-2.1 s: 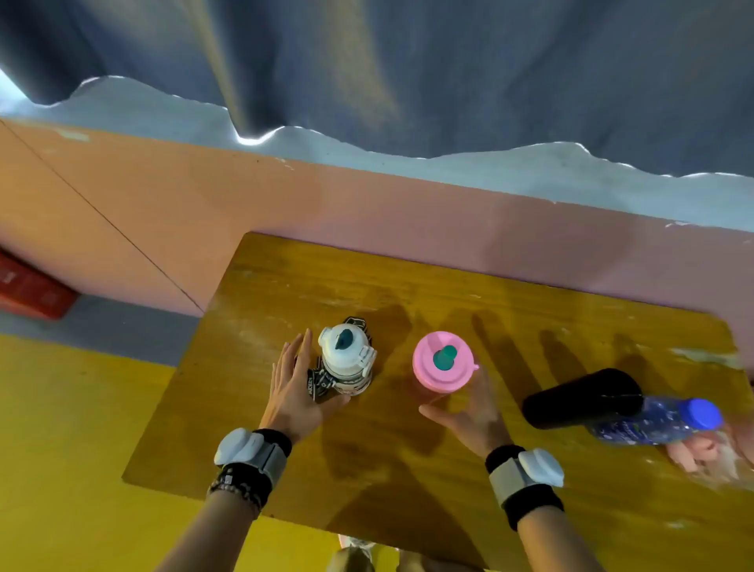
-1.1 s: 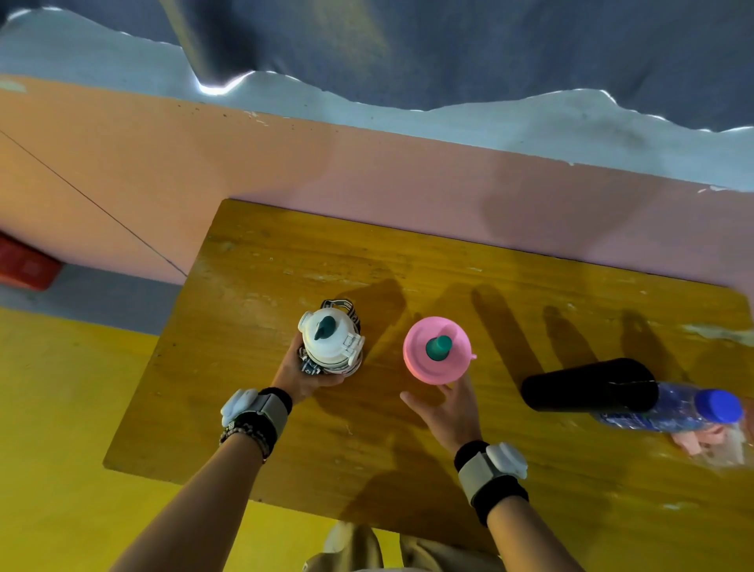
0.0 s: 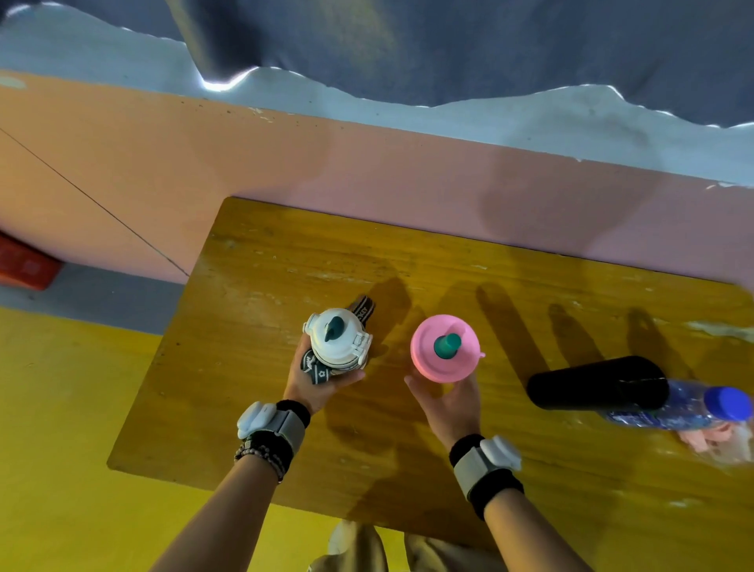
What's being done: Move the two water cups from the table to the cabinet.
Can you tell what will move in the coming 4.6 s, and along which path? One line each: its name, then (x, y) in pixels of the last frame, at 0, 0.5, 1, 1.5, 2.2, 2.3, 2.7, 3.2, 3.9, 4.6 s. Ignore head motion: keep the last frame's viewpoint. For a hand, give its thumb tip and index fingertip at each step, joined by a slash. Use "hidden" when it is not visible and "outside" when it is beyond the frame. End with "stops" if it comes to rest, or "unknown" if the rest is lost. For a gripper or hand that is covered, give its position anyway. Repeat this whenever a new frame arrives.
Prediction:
white Mickey water bottle: (338, 342) (342, 344) (343, 363) (458, 408) outside outside outside hidden hidden hidden
pink cup with green straw: (444, 351) (443, 352) (464, 379) (588, 476) outside outside hidden hidden hidden hidden
left hand: (370, 374)/(330, 324) (369, 377)/(332, 332) (373, 391)/(339, 336) (479, 457)/(455, 370) outside outside outside outside outside outside
right hand: (405, 380)/(437, 351) (405, 381)/(434, 352) (416, 410)/(449, 381) (518, 494)/(549, 467) outside outside unknown

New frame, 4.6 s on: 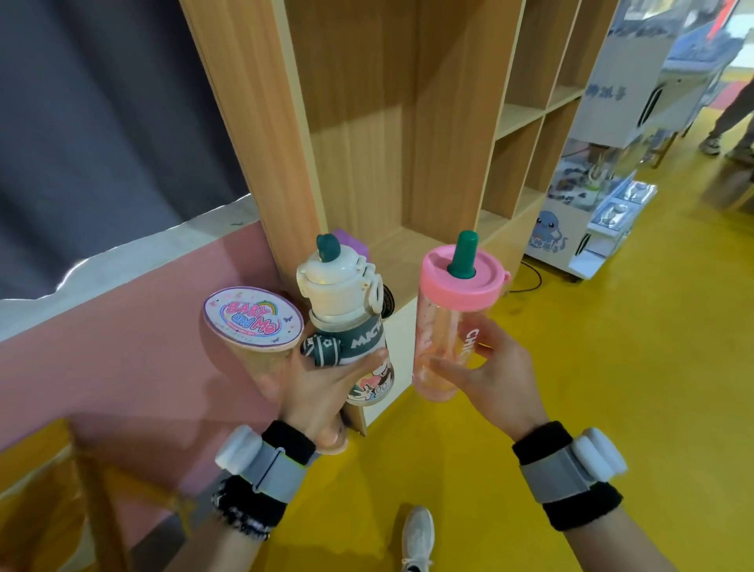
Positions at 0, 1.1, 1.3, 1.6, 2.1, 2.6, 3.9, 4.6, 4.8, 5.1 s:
white Mickey water bottle: (348, 321) (454, 202) (488, 189) (528, 167) (535, 130) (535, 90) (506, 70) (495, 80) (492, 82) (498, 76)
pink cup with green straw: (452, 320) (518, 197) (554, 176) (586, 157) (585, 120) (575, 75) (531, 59) (520, 67) (518, 69) (512, 73)
left hand: (379, 359)/(350, 323) (480, 218)/(454, 209) (513, 205)/(488, 195) (553, 185)/(528, 169) (555, 150)/(538, 134) (554, 108)/(538, 95) (519, 80)/(501, 66) (518, 90)/(485, 90) (509, 100)/(486, 89) (518, 85)/(490, 88)
right hand: (426, 363)/(450, 327) (508, 221)/(515, 205) (543, 201)/(554, 180) (580, 181)/(586, 162) (580, 139)/(580, 123) (574, 90)/(567, 82) (530, 75)/(530, 68) (530, 95)/(522, 80) (525, 101)/(524, 81) (522, 106)/(517, 89)

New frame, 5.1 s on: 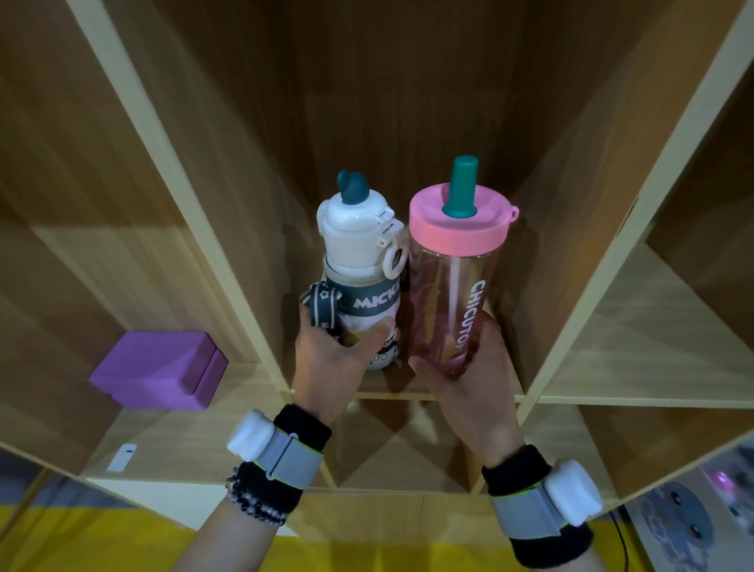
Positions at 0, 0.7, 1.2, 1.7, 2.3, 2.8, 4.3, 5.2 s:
white Mickey water bottle: (362, 271) (365, 261) (370, 233) (373, 201) (377, 194) (377, 189) (369, 189) (367, 202)
pink cup with green straw: (454, 272) (454, 261) (449, 233) (445, 203) (443, 189) (443, 191) (443, 190) (440, 199)
left hand: (391, 319)/(346, 285) (396, 325)/(374, 292) (397, 289)/(364, 259) (404, 260)/(381, 253) (402, 246)/(365, 231) (413, 245)/(348, 241) (392, 256)/(351, 244) (386, 318)/(337, 274)
right hand: (411, 361)/(459, 311) (418, 348)/(455, 309) (418, 314)/(439, 286) (417, 282)/(451, 257) (435, 268)/(453, 235) (432, 263)/(453, 233) (425, 261)/(458, 241) (406, 324)/(449, 289)

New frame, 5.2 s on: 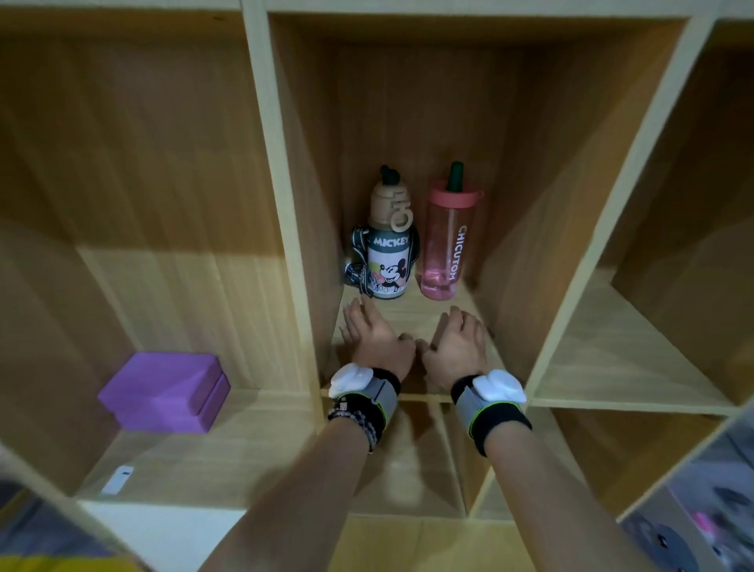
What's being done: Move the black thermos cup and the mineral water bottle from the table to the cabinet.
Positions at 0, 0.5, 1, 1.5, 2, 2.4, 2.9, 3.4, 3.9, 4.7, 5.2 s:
left hand: (402, 335)/(361, 296) (386, 471)/(337, 420) outside outside outside outside outside outside outside outside outside
right hand: (419, 340)/(454, 313) (403, 484)/(435, 406) outside/(243, 538) outside outside outside outside outside outside outside outside

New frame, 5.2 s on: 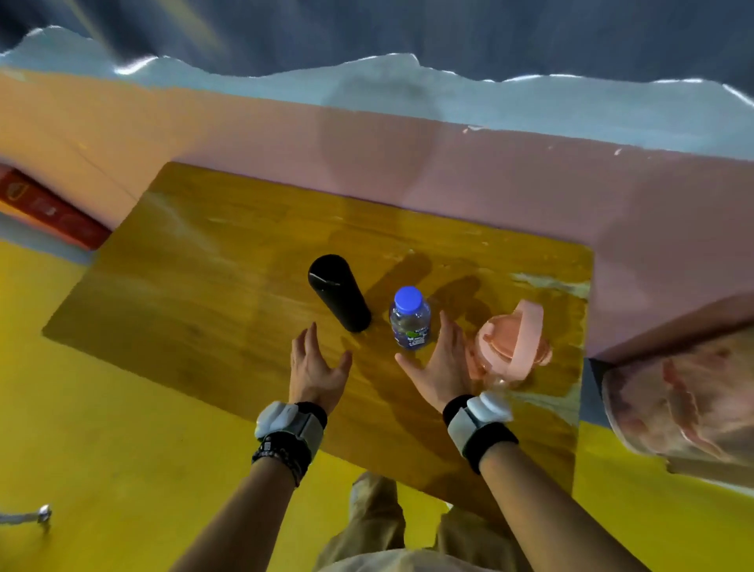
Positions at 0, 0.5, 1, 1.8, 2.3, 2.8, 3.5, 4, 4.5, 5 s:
black thermos cup: (339, 292) (340, 292) (343, 294) (392, 350) (488, 538) outside hidden hidden hidden hidden
mineral water bottle with blue cap: (410, 318) (415, 318) (416, 322) (450, 399) outside outside hidden hidden hidden hidden
left hand: (349, 350)/(311, 322) (358, 326)/(331, 298) (365, 316)/(347, 302) (404, 383)/(388, 350) outside/(476, 513) outside unknown
right hand: (398, 353)/(444, 310) (388, 335)/(431, 310) (394, 338)/(429, 314) (421, 407)/(468, 392) outside outside unknown

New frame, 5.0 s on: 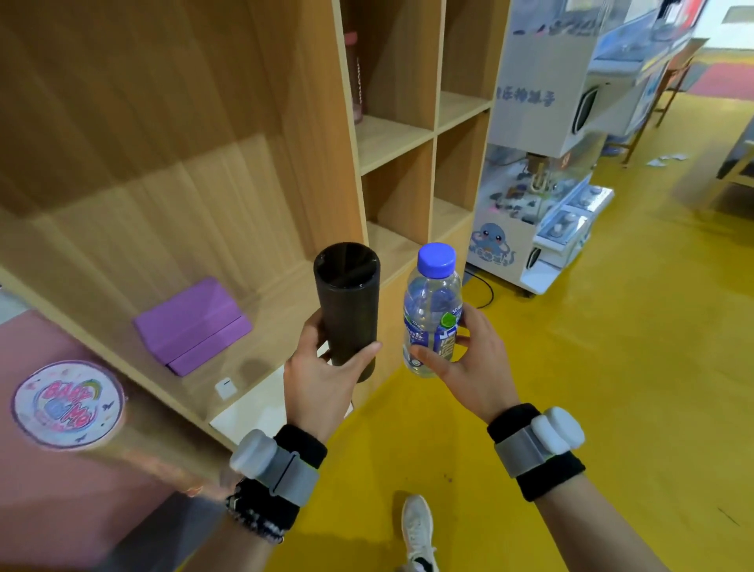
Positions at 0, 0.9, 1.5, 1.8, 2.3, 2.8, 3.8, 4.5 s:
black thermos cup: (349, 307) (395, 168) (396, 94) (382, 84) (365, 92) (354, 103) (330, 99) (331, 98)
mineral water bottle with blue cap: (432, 310) (448, 161) (439, 91) (412, 85) (396, 93) (392, 97) (361, 90) (360, 93)
left hand: (376, 345)/(336, 315) (421, 185)/(389, 179) (423, 110)/(390, 109) (403, 97)/(372, 92) (388, 100)/(354, 99) (384, 134)/(351, 126) (360, 133)/(336, 132) (361, 135)/(335, 130)
right hand: (413, 347)/(442, 302) (439, 183)/(449, 159) (440, 113)/(438, 93) (412, 107)/(412, 87) (398, 113)/(397, 92) (400, 132)/(398, 103) (372, 125)/(371, 102) (372, 128)/(372, 102)

